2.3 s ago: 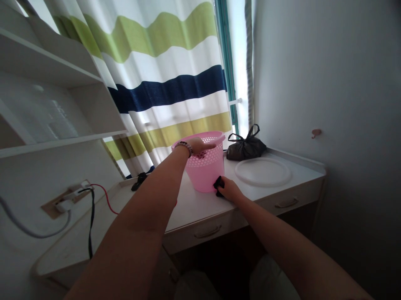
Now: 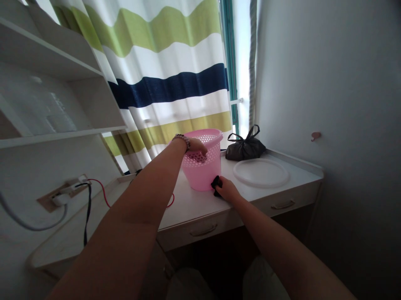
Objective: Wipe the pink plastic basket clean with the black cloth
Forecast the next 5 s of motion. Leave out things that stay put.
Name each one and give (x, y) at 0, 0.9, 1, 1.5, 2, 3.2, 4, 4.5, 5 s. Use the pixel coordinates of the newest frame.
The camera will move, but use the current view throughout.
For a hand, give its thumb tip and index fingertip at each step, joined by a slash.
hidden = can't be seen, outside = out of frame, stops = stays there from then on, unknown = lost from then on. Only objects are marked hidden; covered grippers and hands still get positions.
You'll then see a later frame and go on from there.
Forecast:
black cloth: (216, 185) (216, 185) (217, 185) (217, 185) (217, 185) (217, 185) (215, 179) (214, 174) hidden
left hand: (207, 156)/(203, 158) (210, 151)/(201, 153) (210, 151)/(201, 153) (212, 147)/(202, 150) (213, 145)/(203, 153) (213, 145)/(203, 152) (212, 146)/(204, 152) stops
right hand: (217, 187)/(216, 183) (216, 187)/(218, 183) (216, 187)/(218, 184) (217, 187)/(218, 184) (216, 187)/(218, 184) (217, 187)/(217, 184) (213, 171)/(215, 170) (215, 167)/(216, 168) unknown

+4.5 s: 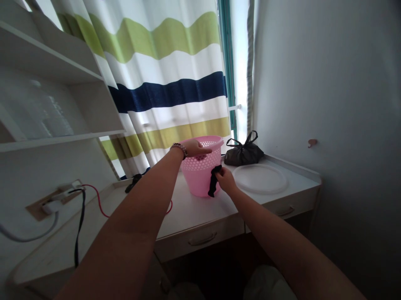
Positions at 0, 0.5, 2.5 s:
black cloth: (214, 180) hidden (224, 197)

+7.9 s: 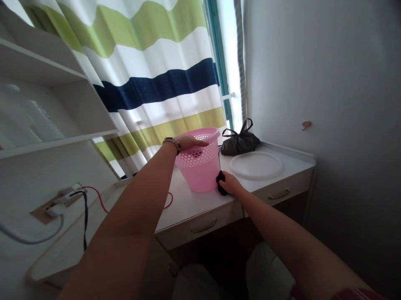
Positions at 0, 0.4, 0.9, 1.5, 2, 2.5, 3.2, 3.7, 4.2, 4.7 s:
black cloth: (221, 182) (221, 183) (220, 183) (220, 182) (220, 182) (220, 183) (220, 182) (219, 171) (219, 178) (220, 183)
right hand: (221, 181)/(220, 178) (220, 181)/(220, 178) (220, 181)/(220, 179) (220, 181)/(220, 179) (220, 180)/(220, 179) (221, 180)/(220, 179) (220, 181)/(219, 179) (217, 162)/(217, 163) (219, 171)/(218, 170) (221, 181)/(219, 177)

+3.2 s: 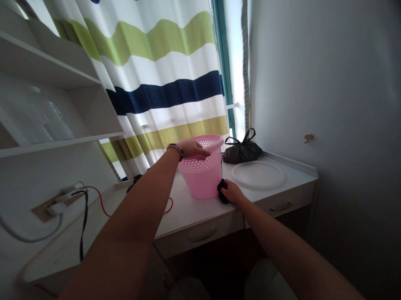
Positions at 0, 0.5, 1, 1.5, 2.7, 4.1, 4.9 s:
black cloth: (222, 190) (221, 179) (221, 185) (223, 190) stops
left hand: (210, 155)/(205, 158) (209, 154)/(205, 157) (208, 154)/(203, 158) (209, 152)/(204, 157) (206, 147)/(200, 153) stops
right hand: (223, 189)/(222, 187) (220, 170)/(220, 170) (222, 179)/(221, 178) (223, 189)/(221, 185) (224, 188)/(223, 186) (226, 184)/(225, 185) (226, 185)/(225, 184)

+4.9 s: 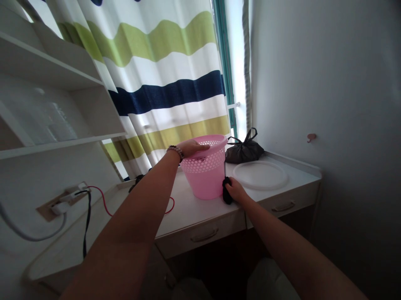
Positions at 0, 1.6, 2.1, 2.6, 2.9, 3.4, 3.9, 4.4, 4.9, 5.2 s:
pink plastic basket: (204, 168) hidden hidden hidden (203, 168) (205, 166) (207, 166) (201, 170) (194, 177) (192, 177)
black cloth: (227, 190) (226, 191) (226, 190) (226, 191) (226, 191) (226, 190) (222, 163) (223, 196) (209, 176) (213, 192)
right hand: (227, 185)/(226, 184) (226, 185)/(225, 185) (226, 186)/(225, 186) (226, 186)/(225, 186) (226, 186)/(225, 186) (225, 185)/(225, 186) (221, 151)/(222, 154) (222, 195)/(223, 192) (208, 164)/(211, 164) (210, 188)/(212, 184)

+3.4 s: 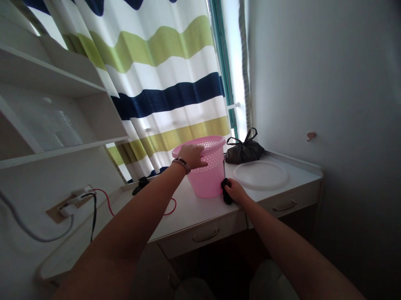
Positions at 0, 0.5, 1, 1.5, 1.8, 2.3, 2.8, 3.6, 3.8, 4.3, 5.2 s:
pink plastic basket: (204, 167) (206, 167) (200, 172) (193, 178) (191, 179) (193, 177) (198, 174) stops
black cloth: (226, 191) (221, 164) (224, 196) (208, 177) (213, 193) (211, 186) (215, 198) (205, 177) (207, 175) (205, 186) (210, 199)
left hand: (209, 164)/(202, 155) (211, 158)/(201, 157) (200, 157)/(193, 165) (200, 166)/(198, 165) (195, 168)/(192, 169) (197, 163)/(189, 167) (194, 154)/(187, 167) (210, 152)/(205, 160) (203, 157)/(195, 162) (202, 157)/(196, 165) (211, 156)/(203, 165)
right hand: (225, 186)/(226, 187) (220, 153)/(220, 155) (222, 195)/(223, 192) (207, 165)/(210, 166) (210, 189)/(212, 185) (208, 182)/(213, 181) (212, 196)/(216, 195) (202, 171)/(205, 168) (206, 172)/(206, 169) (206, 185)/(207, 183) (214, 202)/(214, 199)

